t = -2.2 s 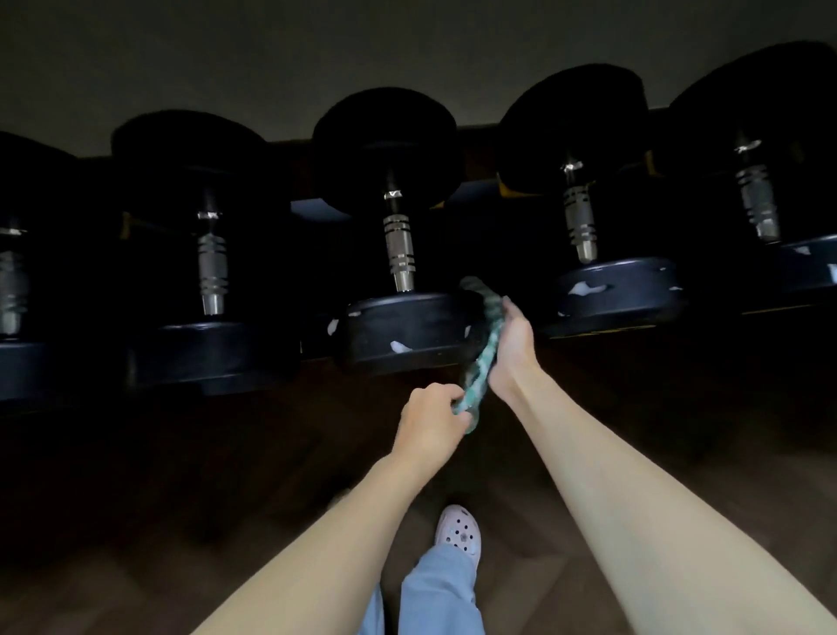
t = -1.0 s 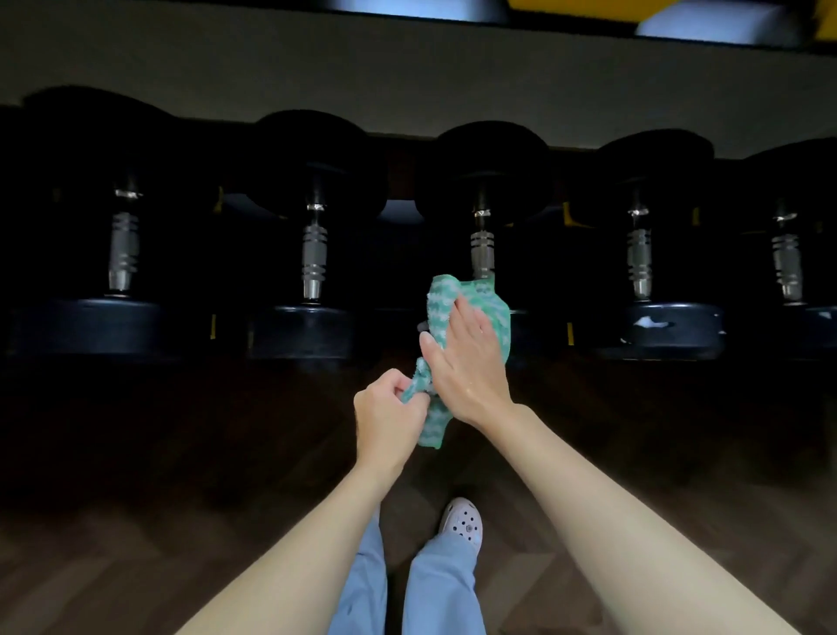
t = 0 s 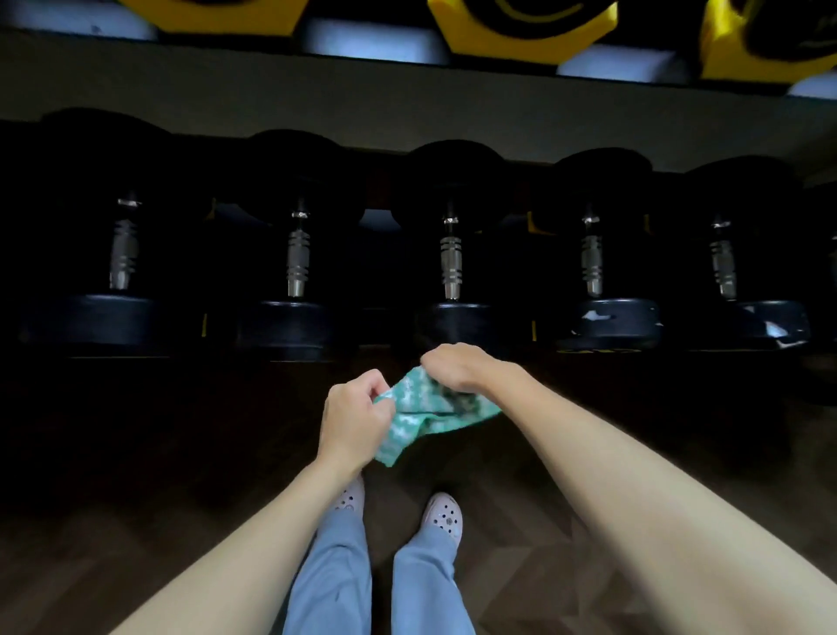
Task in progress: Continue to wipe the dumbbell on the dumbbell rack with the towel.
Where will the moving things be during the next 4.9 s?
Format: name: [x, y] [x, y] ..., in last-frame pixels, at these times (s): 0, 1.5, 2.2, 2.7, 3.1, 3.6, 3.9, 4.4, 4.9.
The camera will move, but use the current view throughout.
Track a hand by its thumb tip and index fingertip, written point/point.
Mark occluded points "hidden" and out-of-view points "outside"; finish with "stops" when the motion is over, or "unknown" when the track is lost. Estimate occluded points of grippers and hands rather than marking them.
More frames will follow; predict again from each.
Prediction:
green and white patterned towel: [426, 408] [660, 343] [676, 307] [550, 318] [568, 425] [631, 331] [656, 327] [683, 359] [599, 327]
left hand: [379, 406]/[381, 412] [539, 314]/[532, 294] [545, 326]/[538, 307] [511, 312]/[504, 283] [512, 329]/[513, 309] [598, 312]/[609, 329] [640, 355]/[678, 344] [574, 331]/[581, 287] [566, 315]/[570, 289]
right hand: [434, 367]/[439, 380] [674, 340]/[660, 327] [678, 322]/[663, 298] [545, 348]/[526, 336] [586, 397]/[570, 392] [665, 331]/[654, 298] [675, 314]/[627, 306] [683, 360]/[690, 341] [589, 355]/[599, 319]

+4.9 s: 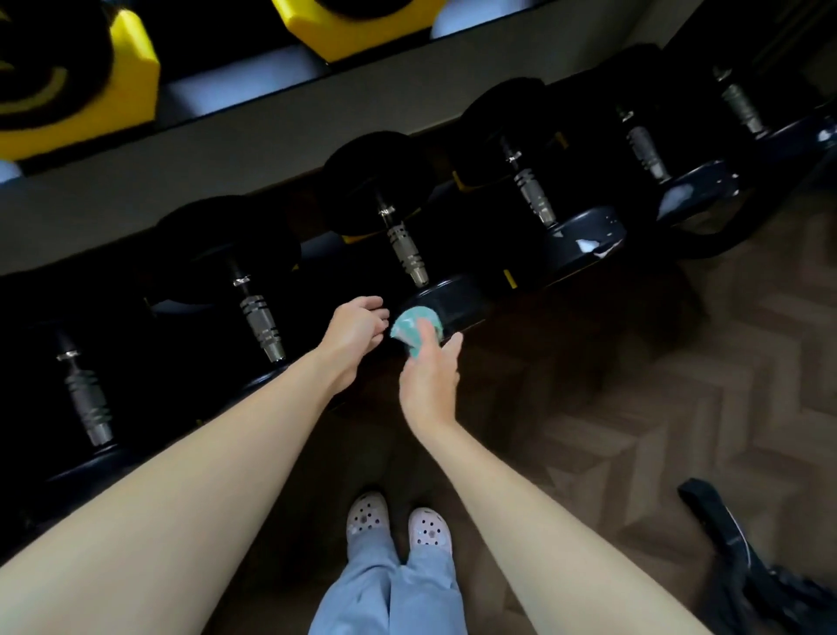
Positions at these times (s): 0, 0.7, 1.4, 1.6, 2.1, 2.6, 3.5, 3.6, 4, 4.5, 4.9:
green and white patterned towel: [416, 327] [263, 296] [259, 280] [283, 295] [295, 316] [299, 357] [417, 241] [443, 219] [420, 202] [402, 221] [417, 258]
left hand: [378, 332]/[379, 298] [227, 325]/[227, 321] [196, 297]/[213, 286] [229, 309]/[236, 312] [245, 330]/[250, 328] [252, 365]/[260, 365] [349, 258]/[358, 246] [389, 242]/[382, 226] [351, 209]/[365, 208] [364, 230]/[367, 232] [386, 268]/[389, 276]
right hand: [416, 361]/[415, 318] [238, 282]/[230, 281] [286, 275]/[265, 263] [293, 292]/[283, 287] [302, 319]/[293, 318] [294, 342]/[298, 350] [447, 242]/[414, 239] [466, 217]/[441, 217] [446, 198]/[436, 189] [416, 216]/[412, 218] [429, 258]/[415, 254]

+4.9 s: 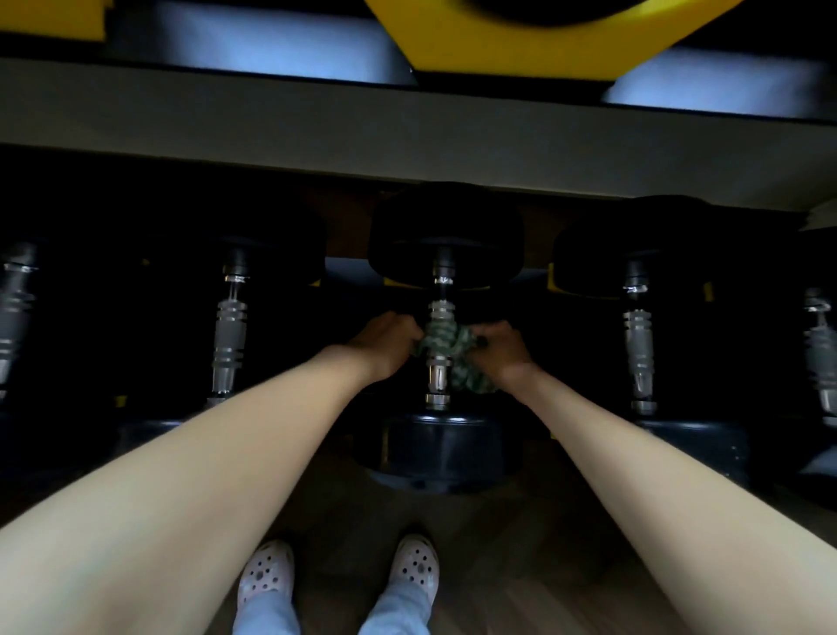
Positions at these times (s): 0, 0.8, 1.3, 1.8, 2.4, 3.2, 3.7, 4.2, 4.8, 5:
green and white patterned towel: [452, 346] [458, 399] [602, 385] [592, 384] [769, 445] [804, 422] [727, 448] [731, 406] [668, 431] [677, 431]
left hand: [408, 341]/[409, 349] [421, 375]/[407, 380] [427, 295]/[452, 291] [615, 466]/[644, 478] [719, 357]/[716, 376] [601, 416]/[600, 368] [558, 427]/[573, 392] [569, 442]/[561, 378] [590, 415]/[586, 371] [626, 422]/[635, 374]
right hand: [467, 353]/[454, 338] [479, 387]/[481, 400] [620, 388]/[598, 384] [639, 386]/[562, 378] [830, 404]/[753, 378] outside/[818, 400] [740, 420]/[711, 411] [690, 402]/[664, 404] [696, 503]/[645, 498] [727, 522]/[691, 511]

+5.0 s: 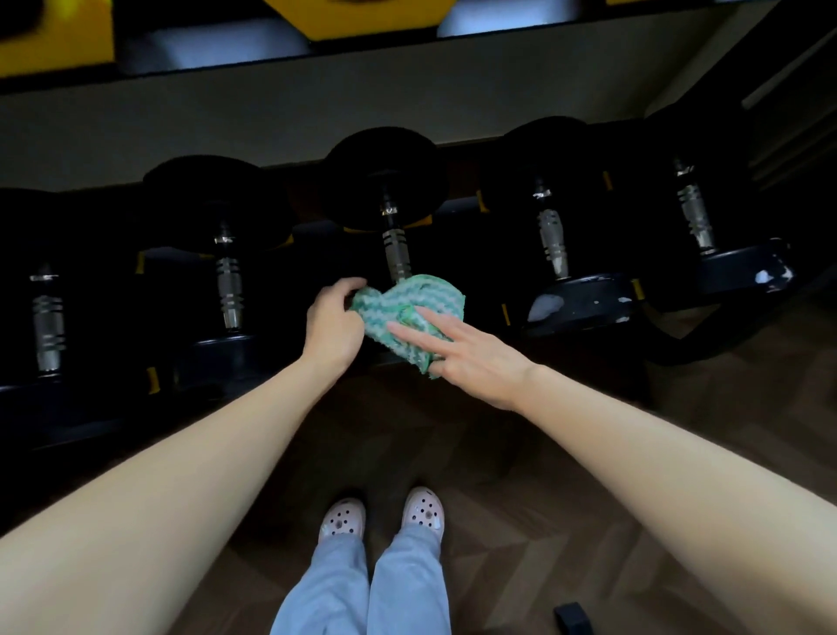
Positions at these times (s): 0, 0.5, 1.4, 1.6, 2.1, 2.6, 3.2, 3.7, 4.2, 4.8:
green and white patterned towel: [411, 314] [487, 372] [436, 278] [417, 216] [397, 218] [404, 242] [403, 265] [504, 245] [754, 260] [636, 288]
left hand: [350, 314]/[363, 277] [359, 330]/[364, 279] [407, 273]/[429, 260] [371, 201]/[388, 196] [360, 227]/[369, 221] [384, 231]/[382, 236] [395, 294]/[399, 302] [490, 243]/[490, 237] [624, 252]/[661, 243] [500, 304]/[512, 287]
right hand: [454, 372]/[433, 372] [494, 368]/[491, 356] [479, 279]/[464, 283] [465, 227]/[438, 217] [405, 205]/[404, 215] [404, 236]/[409, 233] [405, 288]/[416, 289] [520, 240]/[496, 241] [736, 276]/[758, 265] [629, 299]/[618, 289]

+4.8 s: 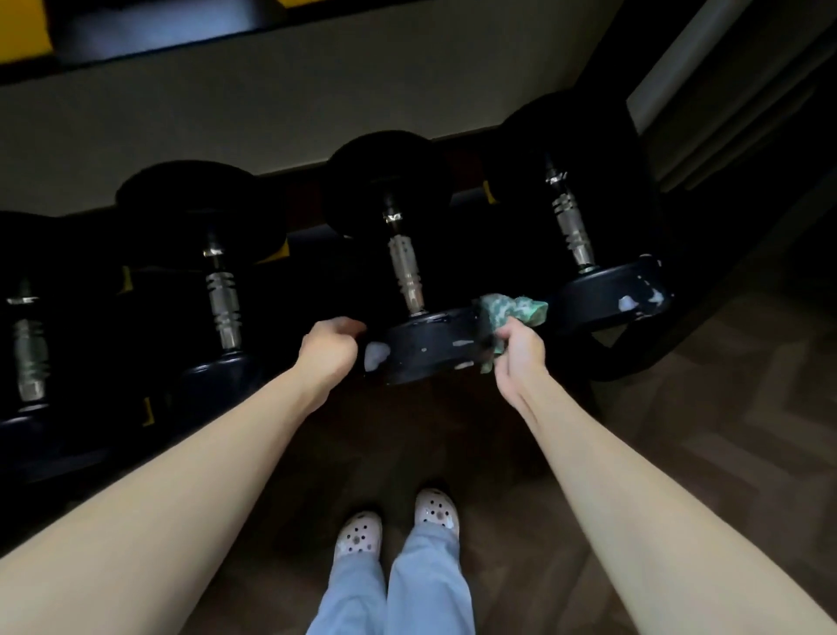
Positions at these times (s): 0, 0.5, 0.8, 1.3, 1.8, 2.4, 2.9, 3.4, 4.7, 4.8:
green and white patterned towel: [505, 317] [436, 315] [373, 317] [355, 375] [446, 468] [531, 345] [506, 346] [520, 345] [529, 323] [630, 298]
left hand: [339, 350]/[363, 325] [332, 362]/[350, 323] [292, 336]/[305, 305] [289, 345]/[292, 312] [328, 329]/[342, 294] [508, 383]/[508, 373] [521, 289]/[518, 291] [518, 296]/[496, 299] [362, 282]/[361, 250] [408, 282]/[404, 250]
right hand: [494, 331]/[490, 317] [414, 337]/[419, 313] [360, 338]/[360, 325] [371, 395]/[347, 375] [449, 461]/[461, 488] [549, 346]/[538, 315] [524, 355]/[506, 337] [536, 341]/[510, 318] [547, 344]/[540, 330] [645, 319]/[677, 324]

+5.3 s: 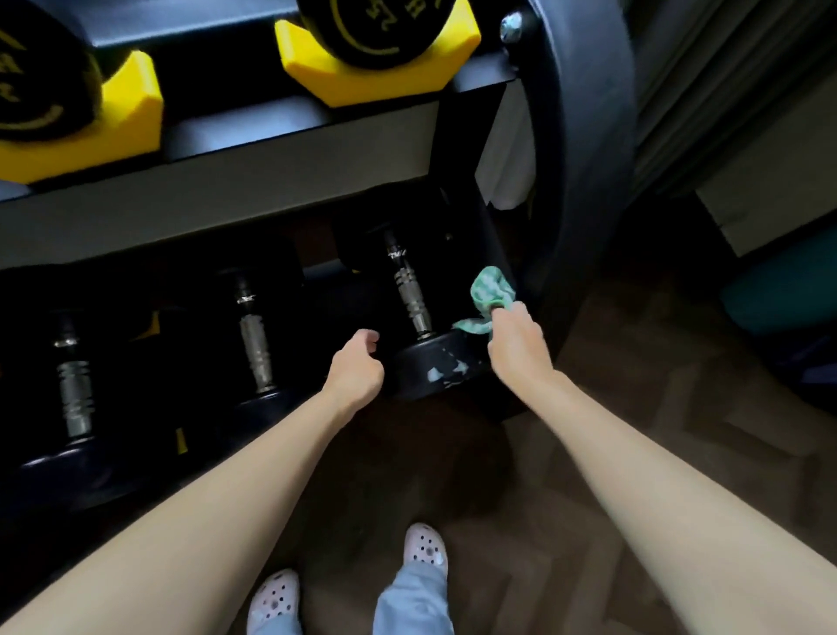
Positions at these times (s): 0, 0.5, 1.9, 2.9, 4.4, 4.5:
green and white patterned towel: [489, 296] [427, 315] [461, 422] [523, 389] [435, 387] [501, 381]
left hand: [360, 365]/[375, 331] [348, 371]/[379, 352] [371, 351]/[379, 320] [443, 353]/[477, 334] [401, 331]/[416, 314] [508, 327]/[521, 326]
right hand: [501, 330]/[498, 321] [464, 321]/[435, 308] [484, 429]/[465, 412] [534, 378]/[534, 358] [456, 368]/[450, 350] [559, 356]/[530, 340]

